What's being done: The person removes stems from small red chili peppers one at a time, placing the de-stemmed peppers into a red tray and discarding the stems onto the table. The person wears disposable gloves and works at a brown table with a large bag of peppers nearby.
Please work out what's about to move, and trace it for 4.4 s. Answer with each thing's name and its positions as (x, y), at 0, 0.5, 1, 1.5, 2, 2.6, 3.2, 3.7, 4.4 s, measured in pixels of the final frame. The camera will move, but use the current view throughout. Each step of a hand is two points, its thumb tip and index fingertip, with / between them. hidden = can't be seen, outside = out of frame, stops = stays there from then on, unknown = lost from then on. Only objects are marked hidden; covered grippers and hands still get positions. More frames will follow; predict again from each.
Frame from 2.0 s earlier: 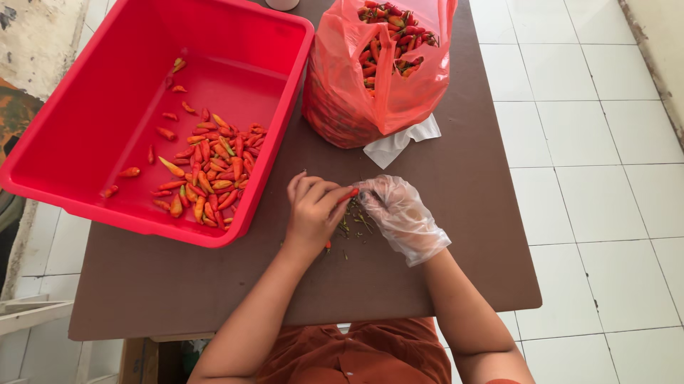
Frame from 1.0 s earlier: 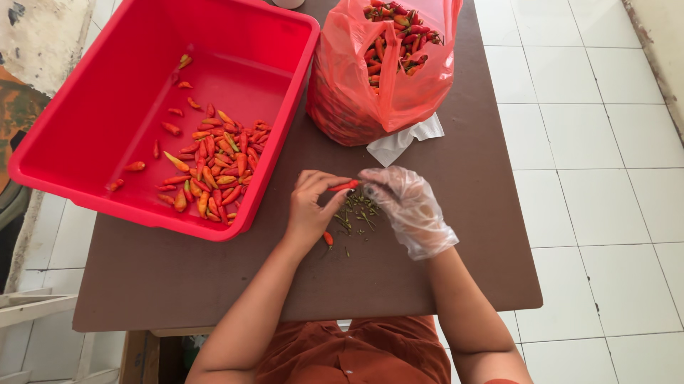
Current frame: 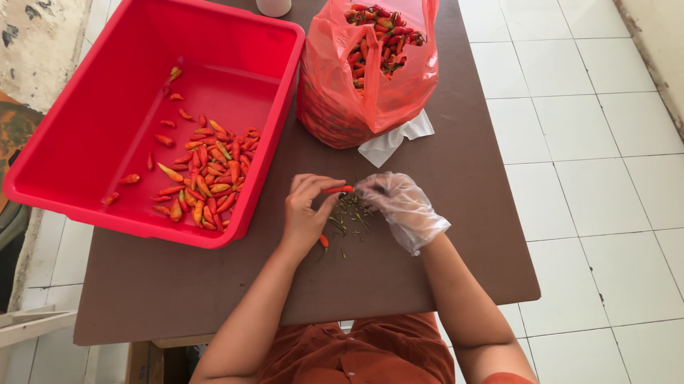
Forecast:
small orange-red chili pepper: (324, 241) (324, 241) (324, 241) (324, 241) (322, 251) (342, 196) stops
left hand: (339, 196)/(340, 182) (339, 198)/(349, 189) (338, 188)/(340, 178) (345, 192)/(346, 185) (233, 159)/(205, 133) (346, 203)/(341, 190) (336, 195)/(342, 195) (342, 196)/(343, 196) (341, 202)/(341, 188)
right hand: (363, 192)/(359, 191) (359, 193)/(354, 194) (370, 192)/(368, 186) (365, 187)/(362, 183) (317, 249)/(328, 239) (356, 193)/(357, 188) (362, 200)/(356, 194) (347, 199)/(344, 191) (361, 193)/(351, 192)

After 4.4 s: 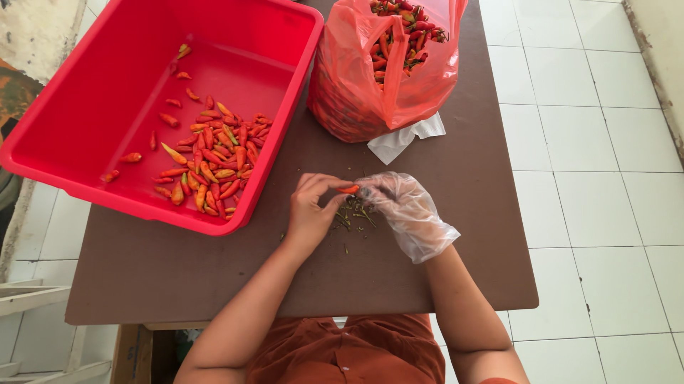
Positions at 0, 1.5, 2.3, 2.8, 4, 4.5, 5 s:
pile of green chili stems: (354, 211) (354, 211) (363, 221) (370, 227) hidden hidden hidden
left hand: (346, 198)/(347, 183) (227, 292)/(194, 278) outside outside (183, 277)/(160, 267) outside/(170, 342) outside
right hand: (368, 191)/(358, 188) (392, 161)/(396, 176) (319, 196)/(328, 200) (357, 189)/(363, 211) (265, 200)/(242, 221) (372, 220)/(353, 228) (401, 188)/(388, 186)

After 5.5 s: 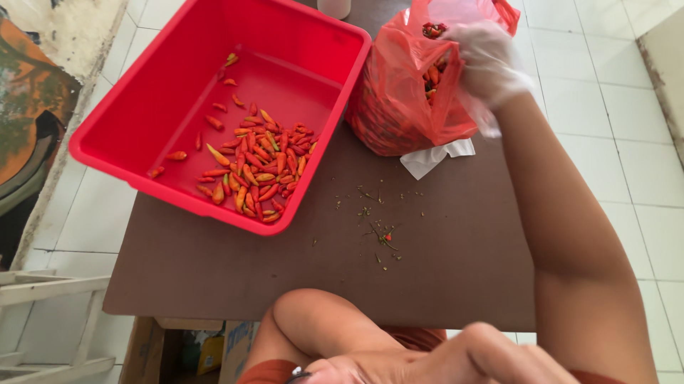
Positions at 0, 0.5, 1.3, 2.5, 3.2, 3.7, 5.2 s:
handful of red chili peppers: hidden hidden hidden (463, 185) (383, 225) stops
red chili pepper: hidden hidden hidden hidden hidden (401, 200) (377, 191)
left hand: (360, 352)/outside (370, 298)/(540, 332) (251, 271)/(255, 221) (387, 167)/(371, 148) (365, 184)/(364, 170) (371, 194)/(373, 182) (371, 191)/(374, 181)
right hand: (443, 43)/(443, 38) (418, 49)/(417, 46) (383, 68)/(382, 63) (442, 196)/(443, 180) (422, 194)/(414, 180) (415, 220)/(412, 210) (415, 207)/(414, 203)

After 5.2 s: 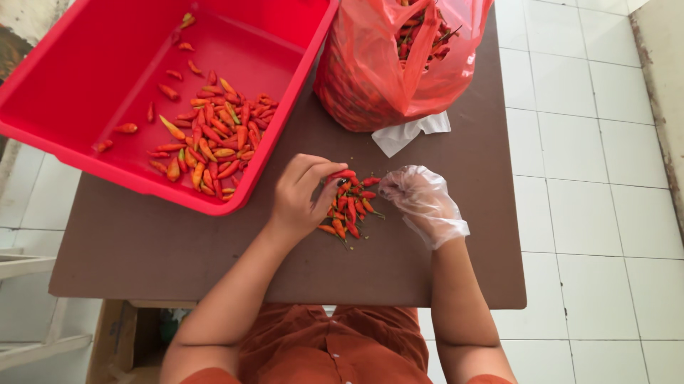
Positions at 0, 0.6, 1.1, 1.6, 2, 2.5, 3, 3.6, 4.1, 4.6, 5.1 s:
orange chili pepper: hidden hidden (356, 177) (357, 175) (358, 179) (359, 177) hidden hidden (320, 154) hidden hidden
left hand: (334, 175)/(336, 165) (362, 184)/(354, 171) (356, 185)/(361, 166) (356, 180)/(358, 167) (357, 185)/(358, 172) (350, 178)/(354, 174) (352, 181)/(354, 182) (345, 176)/(356, 186) (315, 156)/(314, 149) (256, 122)/(245, 107) (366, 182)/(365, 175)
right hand: (385, 191)/(385, 187) (369, 194)/(373, 184) (369, 182)/(371, 175) (379, 189)/(374, 177) (374, 184)/(370, 171) (379, 184)/(370, 176) (372, 181)/(371, 177) (380, 185)/(376, 173) (378, 183)/(365, 173) (376, 187)/(374, 178) (382, 181)/(381, 175)

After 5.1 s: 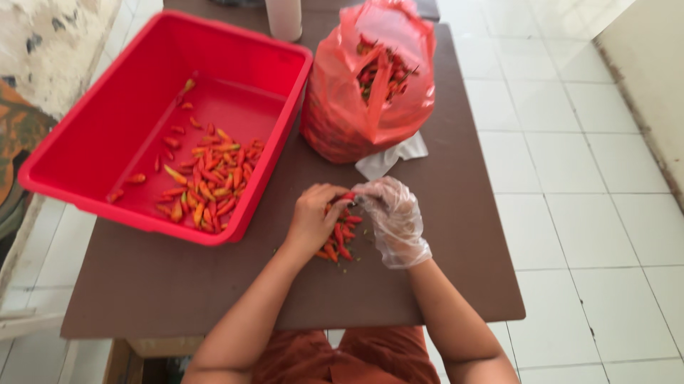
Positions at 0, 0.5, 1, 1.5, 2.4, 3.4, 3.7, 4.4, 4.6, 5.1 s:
plump red chili pepper: (347, 196) (343, 199) (342, 198) (346, 195) (342, 189) (346, 195) (229, 144) hidden hidden hidden
left hand: (348, 201)/(347, 196) (340, 202)/(345, 198) (342, 205)/(342, 196) (339, 199)/(347, 187) (338, 192)/(345, 190) (336, 189)/(352, 203) (239, 154)/(219, 140) (338, 205)/(338, 194) (337, 203)/(338, 191) (338, 206)/(341, 198)
right hand: (361, 198)/(359, 193) (364, 210)/(363, 208) (354, 201)/(348, 190) (366, 195)/(361, 193) (369, 188)/(364, 182) (374, 205)/(374, 202) (347, 210)/(342, 205) (351, 200)/(349, 194) (350, 199)/(349, 190) (349, 197)/(349, 199)

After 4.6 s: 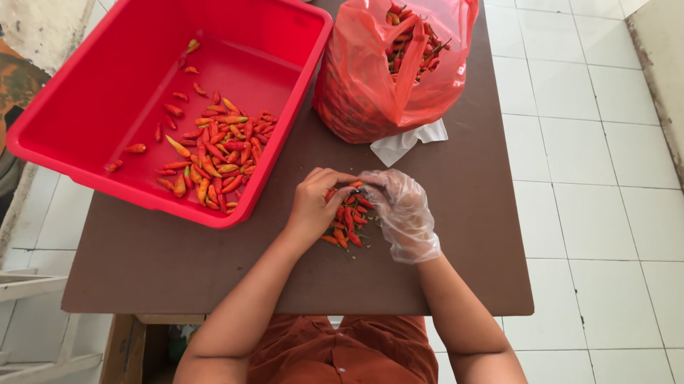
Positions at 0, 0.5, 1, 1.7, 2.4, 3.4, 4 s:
orange-red chili pepper: (355, 185) (356, 192) (285, 150) hidden hidden hidden hidden
left hand: (352, 191)/(354, 179) (352, 193)/(356, 186) (285, 151)/(282, 143) (357, 197)/(359, 185) (350, 186)/(354, 188) (258, 134)/(234, 111) (357, 198)/(356, 190)
right hand: (367, 188)/(366, 179) (365, 185)/(365, 188) (361, 188)/(366, 180) (371, 194)/(371, 185) (364, 190)/(365, 188) (364, 202)/(362, 193) (374, 195)/(371, 188)

